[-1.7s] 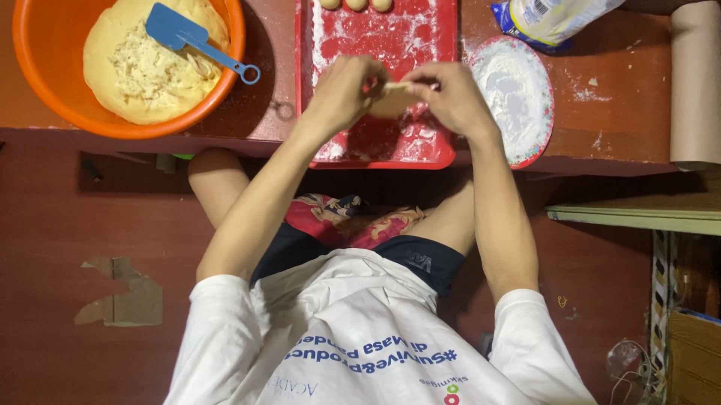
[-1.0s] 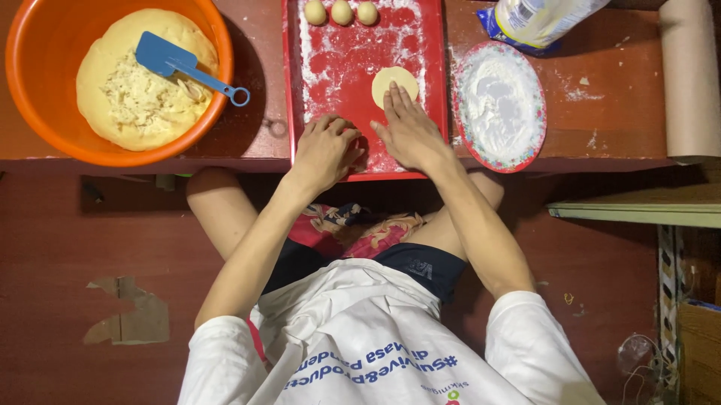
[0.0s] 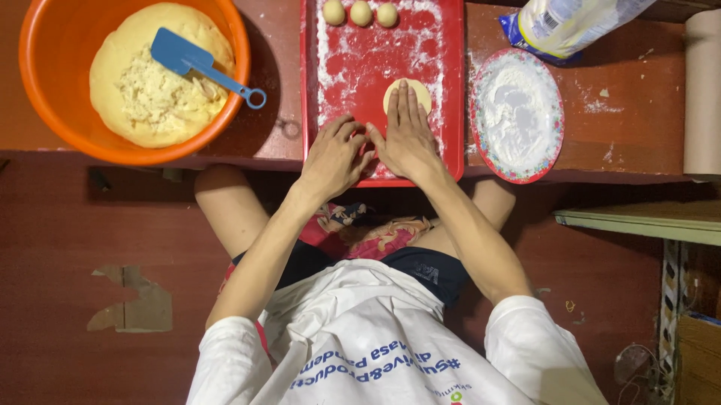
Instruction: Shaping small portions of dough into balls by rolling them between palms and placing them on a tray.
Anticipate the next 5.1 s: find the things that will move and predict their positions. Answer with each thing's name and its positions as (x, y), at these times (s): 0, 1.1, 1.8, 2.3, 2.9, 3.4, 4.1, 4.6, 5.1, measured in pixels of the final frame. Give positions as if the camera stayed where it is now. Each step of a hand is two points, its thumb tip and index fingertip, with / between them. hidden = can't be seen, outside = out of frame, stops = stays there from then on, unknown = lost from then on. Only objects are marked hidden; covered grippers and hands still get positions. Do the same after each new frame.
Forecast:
pale yellow dough portion: (408, 100) (397, 117) (384, 124) (382, 128) (390, 133) (396, 128) (385, 122) (390, 124) (382, 128)
left hand: (371, 154)/(366, 142) (381, 125)/(365, 92) (368, 105)/(385, 99) (386, 107)/(387, 101) (389, 122)/(384, 109) (389, 121)/(384, 108) (377, 115)/(370, 106) (384, 121)/(375, 103) (380, 116)/(380, 111)
right hand: (366, 125)/(392, 95) (393, 110)/(392, 98) (391, 107)/(395, 98) (393, 112)/(397, 101) (395, 120)/(402, 107) (398, 126)/(401, 115) (392, 123)/(398, 105) (398, 105)/(389, 98) (380, 119)/(385, 104)

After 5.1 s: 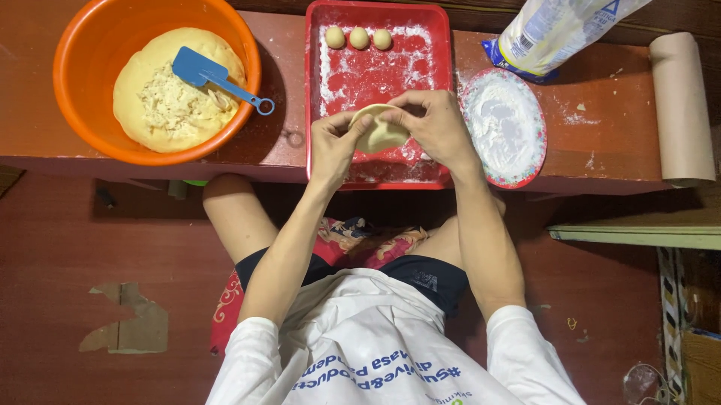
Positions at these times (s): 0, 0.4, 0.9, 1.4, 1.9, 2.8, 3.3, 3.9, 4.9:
pale yellow dough portion: (380, 128) (381, 126) (384, 131) (377, 118) (388, 123) (392, 140) (387, 120) (389, 128) (378, 126)
left hand: (377, 117)/(377, 114) (382, 122)/(377, 114) (386, 123)/(385, 113) (375, 116)/(370, 97) (381, 125)/(372, 101) (401, 133)/(398, 114) (383, 119)/(384, 112) (391, 132)/(386, 114) (384, 112)/(383, 103)
right hand: (377, 119)/(382, 107) (388, 114)/(386, 104) (389, 119)/(383, 113) (389, 117)/(389, 106) (401, 111)/(394, 108) (397, 122)/(394, 121) (405, 122)/(398, 112) (395, 114)/(388, 108) (389, 118)/(391, 108)

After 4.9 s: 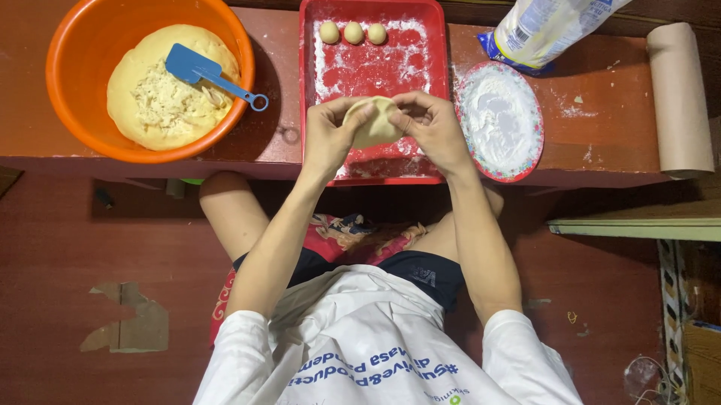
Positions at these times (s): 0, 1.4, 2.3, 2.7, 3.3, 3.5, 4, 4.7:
pale yellow dough portion: (373, 121) (354, 138) (359, 145) (357, 145) (361, 156) (359, 165) (365, 169) (347, 164)
left hand: (378, 107)/(377, 98) (291, 125)/(343, 78) (296, 130)/(351, 84) (295, 129)/(351, 83) (299, 130)/(359, 92) (304, 133)/(368, 102) (308, 131)/(384, 106) (292, 136)/(358, 101)
right hand: (383, 113)/(386, 103) (345, 168)/(349, 160) (359, 169)/(360, 166) (356, 162)/(359, 159) (363, 199)/(346, 174) (378, 201)/(369, 176) (386, 189)/(375, 188) (361, 231)/(353, 183)

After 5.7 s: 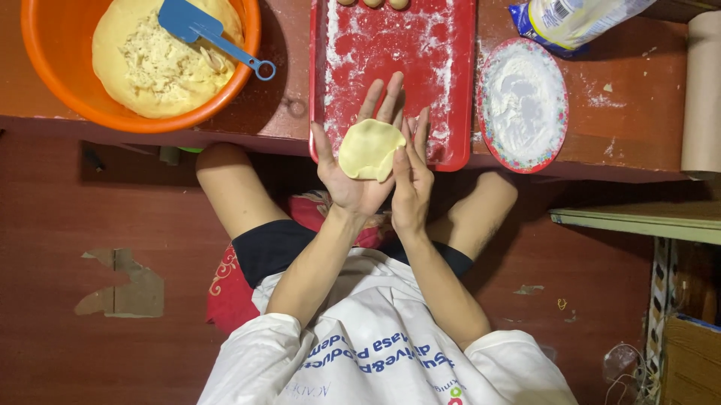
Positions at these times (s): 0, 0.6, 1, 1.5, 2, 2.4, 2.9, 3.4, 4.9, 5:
pale yellow dough portion: (371, 150) (369, 149) (370, 154) (380, 168) (374, 162) (392, 162) (402, 173) (394, 163) (369, 141) (372, 143)
left hand: (314, 122)/(378, 80) (320, 114)/(385, 79) (316, 114)/(395, 82) (329, 115)/(425, 118) (334, 110)/(419, 110) (354, 103)/(440, 126) (361, 107)/(441, 132) (343, 105)/(439, 121) (300, 118)/(362, 68) (301, 119)/(362, 67)
right hand: (397, 150)/(403, 120) (395, 153)/(392, 127) (394, 164)/(388, 127) (394, 152)/(382, 127) (381, 180)/(373, 136) (415, 150)/(403, 104) (397, 161)/(379, 149) (398, 184)/(366, 158) (364, 176)/(354, 141) (366, 183)/(356, 146)

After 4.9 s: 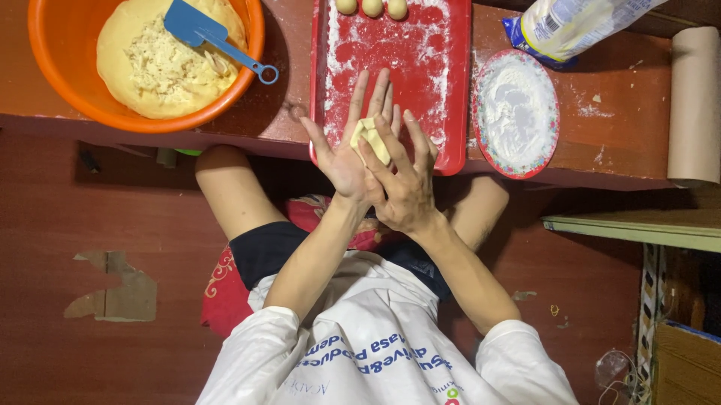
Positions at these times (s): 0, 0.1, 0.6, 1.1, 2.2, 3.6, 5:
pale yellow dough portion: (371, 142) (374, 144) (379, 157) (387, 161) (374, 146) (395, 175) (386, 157)
left hand: (304, 118)/(365, 71) (305, 118)/(365, 70) (318, 118)/(399, 100) (322, 120)/(411, 100) (317, 124)/(376, 75) (349, 110)/(442, 118) (320, 133)/(378, 76)
right hand: (366, 175)/(356, 141) (368, 182)/(358, 146) (383, 188)/(379, 173) (382, 171)/(399, 135) (382, 171)/(379, 138) (405, 160)/(389, 132) (377, 151)/(408, 147)

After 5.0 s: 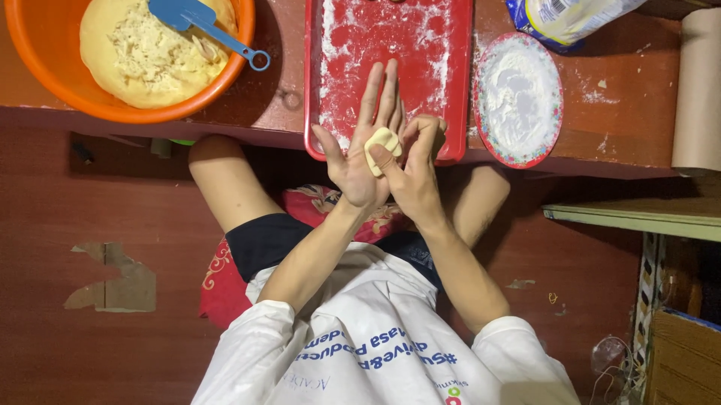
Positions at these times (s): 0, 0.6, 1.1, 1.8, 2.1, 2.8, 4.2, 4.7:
pale yellow dough portion: (383, 151) (374, 143) (376, 146) (385, 153) (376, 156) (388, 162) (384, 167) (380, 169)
left hand: (314, 127)/(375, 66) (309, 113)/(377, 74) (317, 104)/(393, 78) (329, 106)/(417, 91) (316, 103)/(415, 97) (343, 111)/(427, 116) (335, 109)/(426, 101) (338, 107)/(429, 112)
right hand: (373, 145)/(406, 140) (365, 163)/(387, 158) (376, 149)/(400, 141) (376, 158)/(401, 133) (384, 166)/(397, 136) (389, 173)/(388, 167) (398, 157)/(400, 126) (385, 189)/(373, 160)

